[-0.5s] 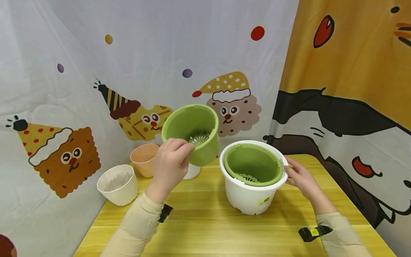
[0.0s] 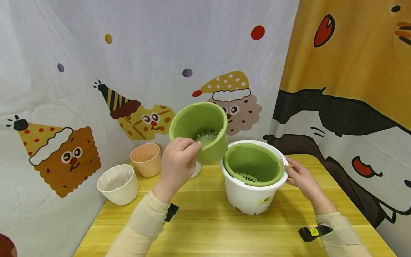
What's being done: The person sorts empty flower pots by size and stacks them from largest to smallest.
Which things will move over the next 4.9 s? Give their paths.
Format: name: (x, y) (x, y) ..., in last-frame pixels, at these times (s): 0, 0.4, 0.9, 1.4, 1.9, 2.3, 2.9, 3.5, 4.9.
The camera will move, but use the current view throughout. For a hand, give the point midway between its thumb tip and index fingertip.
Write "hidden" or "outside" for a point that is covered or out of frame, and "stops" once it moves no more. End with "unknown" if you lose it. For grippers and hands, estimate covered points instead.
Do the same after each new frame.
smaller green flower pot: (200, 132) (207, 132) (215, 132) (225, 132) (233, 133) (240, 134) (246, 140) (250, 148) (253, 156)
left hand: (199, 147) (202, 149) (211, 148) (220, 148) (228, 147) (235, 148) (240, 153) (245, 160) (251, 166)

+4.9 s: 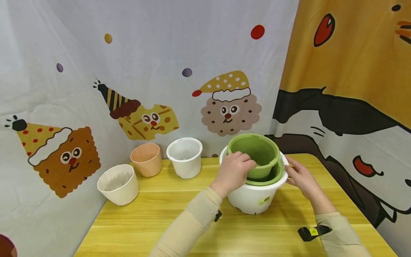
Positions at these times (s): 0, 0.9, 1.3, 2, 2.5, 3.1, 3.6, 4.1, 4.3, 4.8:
left hand: (252, 166) (253, 169) (253, 170) (253, 170) (253, 170) (252, 171) (252, 171) (251, 172) (253, 172) (257, 175)

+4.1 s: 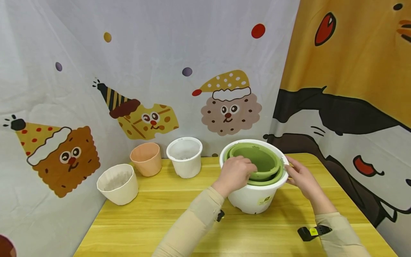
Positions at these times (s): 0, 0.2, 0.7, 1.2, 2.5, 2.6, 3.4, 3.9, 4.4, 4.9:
left hand: (252, 172) (253, 172) (257, 175) (254, 175) (251, 172) (250, 171) (241, 166) (234, 163) (224, 159) (211, 157)

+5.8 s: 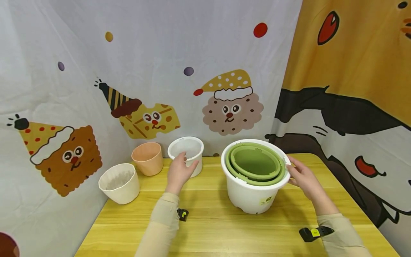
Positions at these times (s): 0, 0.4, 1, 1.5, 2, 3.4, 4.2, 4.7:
left hand: (192, 157) (184, 157) (178, 154) (178, 155) (176, 157) (176, 158) (176, 161) (175, 161)

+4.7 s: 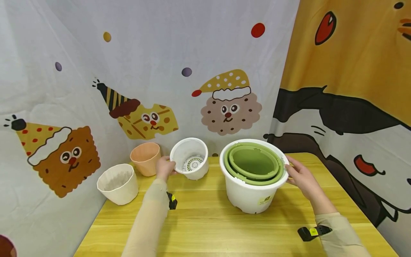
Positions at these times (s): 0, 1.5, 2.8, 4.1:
small white flower pot with slotted base: (190, 158) (191, 158) (193, 138) (217, 122)
left hand: (173, 162) (174, 163) (174, 144) (193, 122)

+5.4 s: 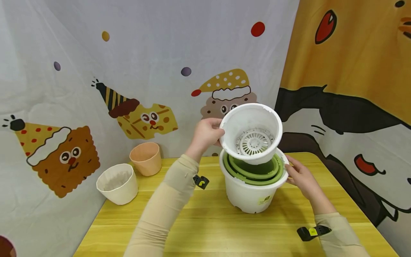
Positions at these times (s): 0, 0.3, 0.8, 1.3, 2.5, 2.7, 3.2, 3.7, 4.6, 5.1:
small white flower pot with slotted base: (251, 133) (255, 139) (255, 144) (255, 146) (258, 148) (259, 148) (258, 151) (257, 153) stops
left hand: (225, 127) (230, 131) (231, 135) (232, 136) (236, 137) (236, 138) (236, 142) (235, 144) (235, 145) (235, 148)

